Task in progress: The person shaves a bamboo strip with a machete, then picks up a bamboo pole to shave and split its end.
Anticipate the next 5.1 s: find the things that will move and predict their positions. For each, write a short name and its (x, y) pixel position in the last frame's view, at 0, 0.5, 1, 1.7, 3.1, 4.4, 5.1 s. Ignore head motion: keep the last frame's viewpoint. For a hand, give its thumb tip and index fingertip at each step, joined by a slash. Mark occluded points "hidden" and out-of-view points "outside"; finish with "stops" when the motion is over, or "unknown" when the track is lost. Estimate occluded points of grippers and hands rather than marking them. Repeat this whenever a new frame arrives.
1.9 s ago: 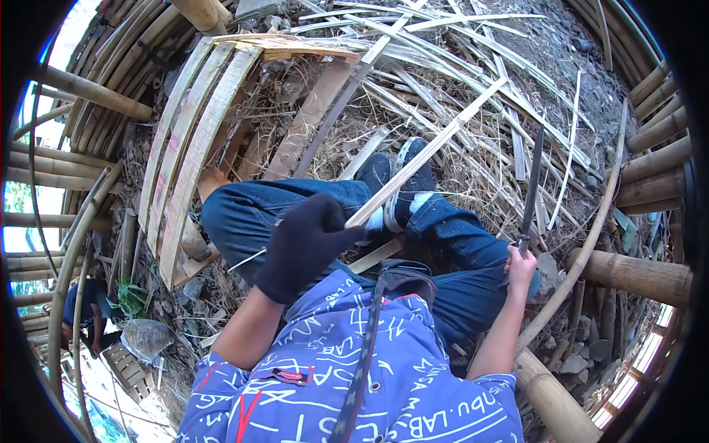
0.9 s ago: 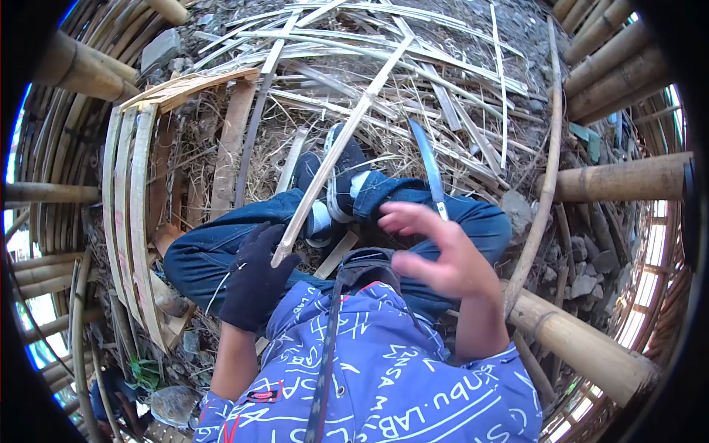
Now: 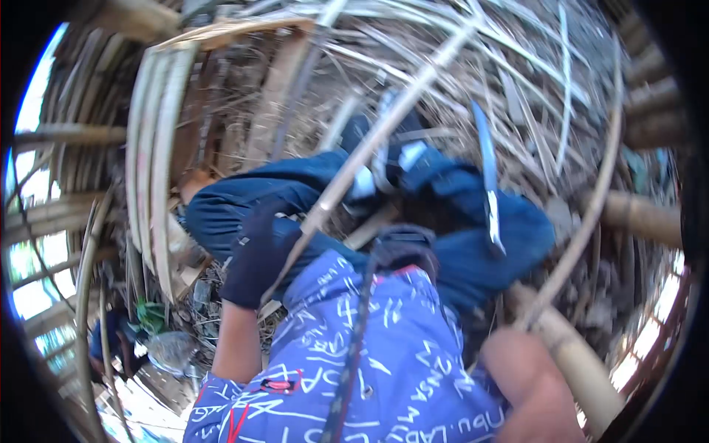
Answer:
bamboo strip: (366, 151) (368, 147) (362, 138) (366, 53) (434, 72) (416, 154) (372, 163)
machete: (489, 177) (487, 160) (490, 158) (494, 156) (434, 112) (535, 122) (455, 126)
left hand: (293, 231)/(285, 206) (300, 270)/(280, 260) (311, 234)/(303, 232) (343, 179)/(340, 172) (365, 236)/(376, 238) (319, 262)/(309, 259) (293, 289)/(290, 283)

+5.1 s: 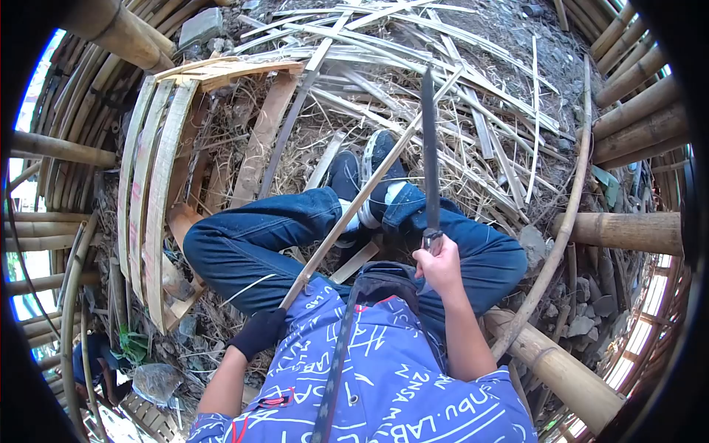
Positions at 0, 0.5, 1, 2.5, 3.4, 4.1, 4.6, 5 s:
bamboo strip: (356, 206) (348, 222) (345, 224) (346, 224) (343, 227) (351, 216) (349, 215) (355, 212)
machete: (431, 172) (307, 227) (346, 183) (301, 223) (333, 188) (353, 191) (346, 199) (421, 114)
left hand: (285, 323)/(281, 318) (291, 320)/(291, 306) (289, 317)/(291, 308) (293, 302)/(285, 320) (296, 304)/(289, 316) (294, 306)/(282, 319) (296, 299)/(284, 319) (295, 297)/(283, 315)
right hand: (416, 247)/(422, 245) (369, 262)/(372, 252) (400, 216)/(407, 214) (366, 248)/(370, 243) (397, 215)/(401, 209) (420, 190)/(423, 187) (415, 200)/(416, 194) (450, 155)/(452, 152)

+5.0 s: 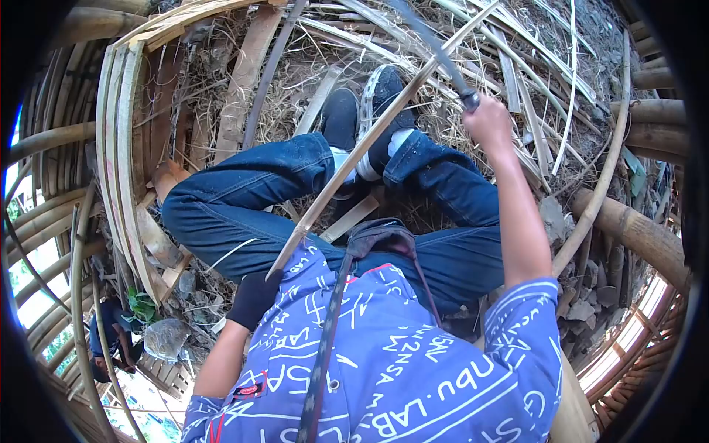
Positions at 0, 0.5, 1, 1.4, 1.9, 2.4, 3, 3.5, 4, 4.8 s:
bamboo strip: (350, 164) (355, 153) (332, 170) (345, 156) (341, 175) (312, 188) (327, 207) (340, 211) (361, 204) (354, 197)
machete: (435, 50) (470, 62) (530, 92) (484, 127) (492, 139) (363, 130) (331, 154) (428, 112) (482, 84) (396, 108)
left hand: (279, 266)/(268, 283) (270, 273)/(265, 285) (232, 298)/(226, 304) (304, 215)/(292, 195) (295, 246)/(296, 254) (265, 281)/(262, 283) (260, 286)/(259, 289) (264, 281)/(260, 287) stops
right hand: (470, 104)/(473, 100) (477, 114)/(481, 114) (489, 162)/(494, 164) (444, 205)/(452, 201) (450, 227)/(459, 231) (399, 224)/(409, 217) (383, 212)/(390, 198) (426, 182)/(432, 183) (493, 156)/(501, 154) (438, 178)/(438, 165)

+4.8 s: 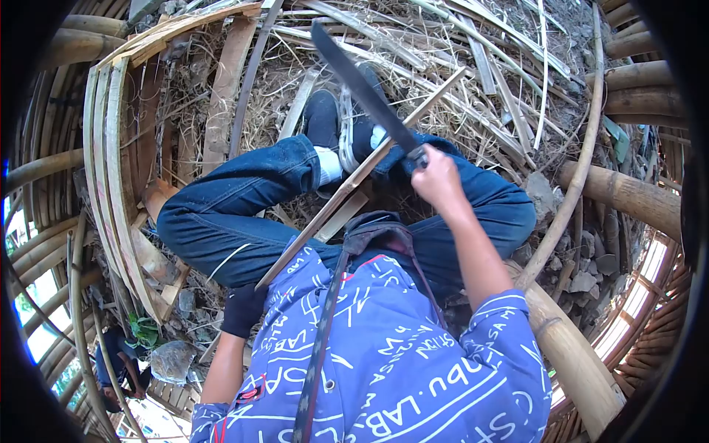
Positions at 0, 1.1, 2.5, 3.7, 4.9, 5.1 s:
bamboo strip: (342, 194) (348, 190) (335, 200) (333, 185) (325, 177) (327, 188)
machete: (373, 102) (404, 93) (325, 150) (398, 105) (365, 123) (295, 134)
right hand: (422, 164)/(421, 152) (427, 157)/(428, 145) (393, 197)/(390, 185) (413, 165)/(415, 157) (381, 169)/(395, 167) (370, 180)/(381, 178)

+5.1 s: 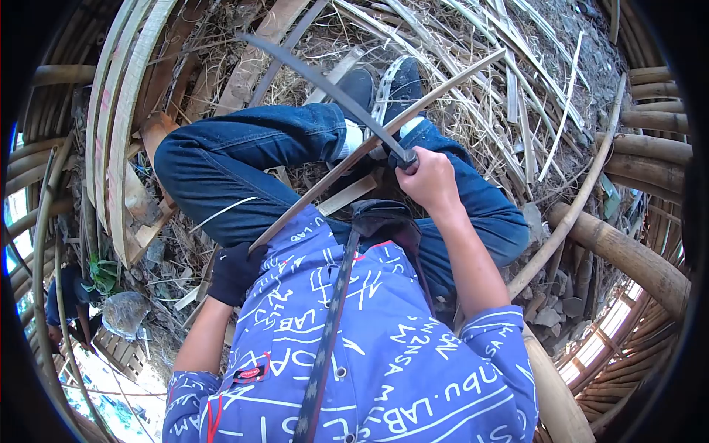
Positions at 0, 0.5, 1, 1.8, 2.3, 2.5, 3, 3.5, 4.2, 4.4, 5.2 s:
bamboo strip: (350, 162) (346, 170) (348, 172) (352, 172) (337, 165) (336, 165) (338, 164) (348, 159) (348, 166) (358, 154) (340, 133)
machete: (341, 99) (373, 95) (342, 111) (456, 98) (350, 105) (357, 96) (376, 90) (484, 88) (494, 63) (486, 53) (531, 95)
right hand: (401, 164)/(411, 165) (428, 143)/(435, 143) (407, 162)/(412, 163) (462, 129)/(467, 131) (427, 141)/(434, 133) (431, 137)/(440, 129) (448, 133)/(457, 125) (505, 119)/(514, 120) (516, 109)/(519, 110) (515, 113)/(519, 117) (504, 142)/(507, 145)

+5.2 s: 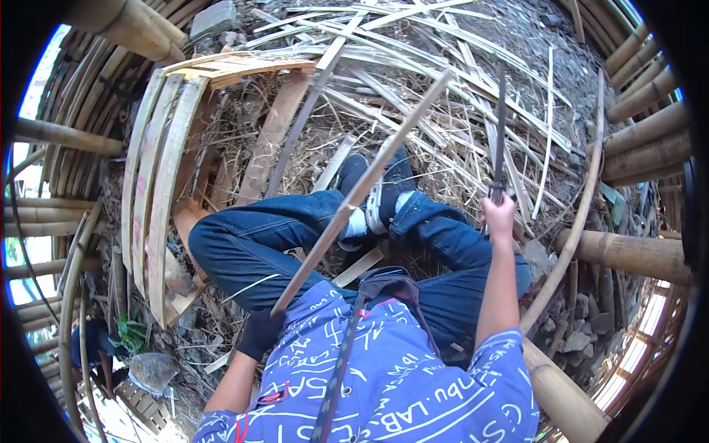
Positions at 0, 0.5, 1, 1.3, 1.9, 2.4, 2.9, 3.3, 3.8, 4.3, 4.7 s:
bamboo strip: (342, 216) (327, 206) (331, 216) (332, 220) (339, 215) (341, 220) (349, 214) (353, 218) (351, 212) (337, 215) (337, 218)
machete: (500, 144) (383, 224) (321, 181) (322, 189) (370, 150) (385, 133) (412, 107) (393, 133) (380, 162) (332, 194) (351, 193)
right hand: (484, 196)/(487, 197) (407, 248)/(409, 243) (385, 221)/(390, 216) (395, 213)/(400, 209) (424, 194)/(427, 191) (444, 174)/(447, 170) (464, 150)/(469, 149) (464, 156)/(466, 154) (445, 191)/(452, 187) (400, 227)/(408, 224) (418, 207)/(427, 200)

